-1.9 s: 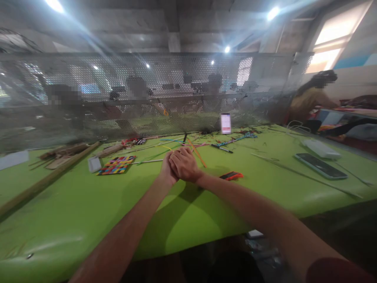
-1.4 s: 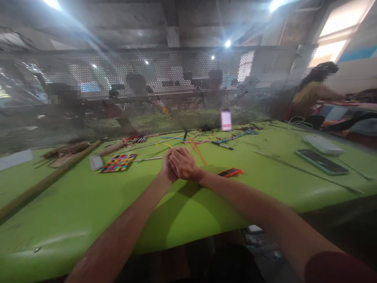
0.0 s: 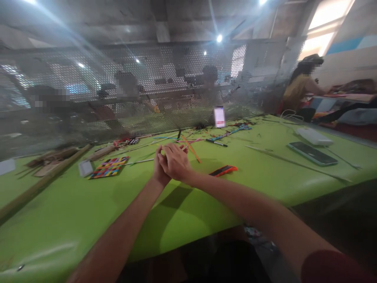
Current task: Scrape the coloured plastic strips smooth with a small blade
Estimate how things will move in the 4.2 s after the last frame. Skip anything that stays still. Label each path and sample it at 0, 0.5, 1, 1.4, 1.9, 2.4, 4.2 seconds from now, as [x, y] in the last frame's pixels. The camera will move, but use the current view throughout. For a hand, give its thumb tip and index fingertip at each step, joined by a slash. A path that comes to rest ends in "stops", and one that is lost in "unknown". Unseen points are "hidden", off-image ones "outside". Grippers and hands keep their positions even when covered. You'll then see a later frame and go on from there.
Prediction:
left hand: [165, 144]/[177, 143] [168, 145]/[174, 143] [168, 148]/[173, 147] [160, 143]/[171, 144] [156, 141]/[173, 138] [164, 145]/[168, 138] [162, 141]/[174, 138]
right hand: [160, 154]/[161, 152] [158, 155]/[160, 159] [154, 152]/[148, 158] [157, 157]/[159, 162] [162, 149]/[160, 144] [158, 153]/[153, 149] [156, 147]/[160, 154]

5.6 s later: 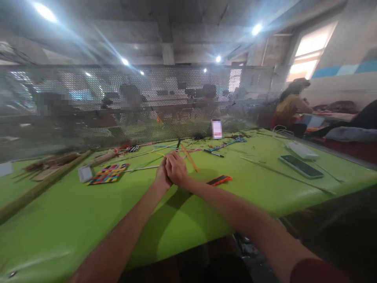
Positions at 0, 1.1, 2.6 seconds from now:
left hand: [170, 156]/[173, 158] [161, 154]/[172, 154] [167, 158]/[168, 161]
right hand: [168, 161]/[163, 160] [158, 168]/[160, 170] [163, 165]/[162, 165]

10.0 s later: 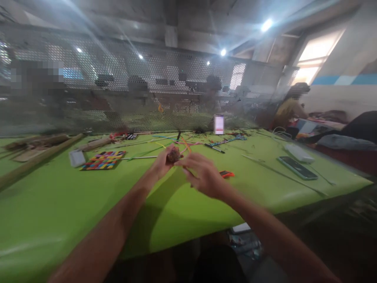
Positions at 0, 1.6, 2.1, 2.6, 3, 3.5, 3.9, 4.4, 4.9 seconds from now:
small multicoloured woven ball: [173, 156] [210, 147] stops
smartphone in a green case: [296, 168] [296, 168] [295, 166] [297, 164] [293, 160] stops
left hand: [175, 146]/[177, 149] [162, 155]/[162, 155] stops
right hand: [185, 168]/[174, 165] [211, 147]/[215, 143] [281, 163]/[295, 162] [282, 158]/[291, 158] [284, 160]/[296, 155] stops

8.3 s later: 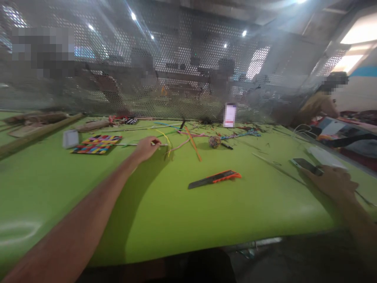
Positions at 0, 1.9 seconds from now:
smartphone in a green case: [313, 170] [303, 169]
left hand: [161, 143]/[161, 145] [172, 151]/[171, 154]
right hand: [302, 165]/[315, 168] [297, 170]/[306, 170]

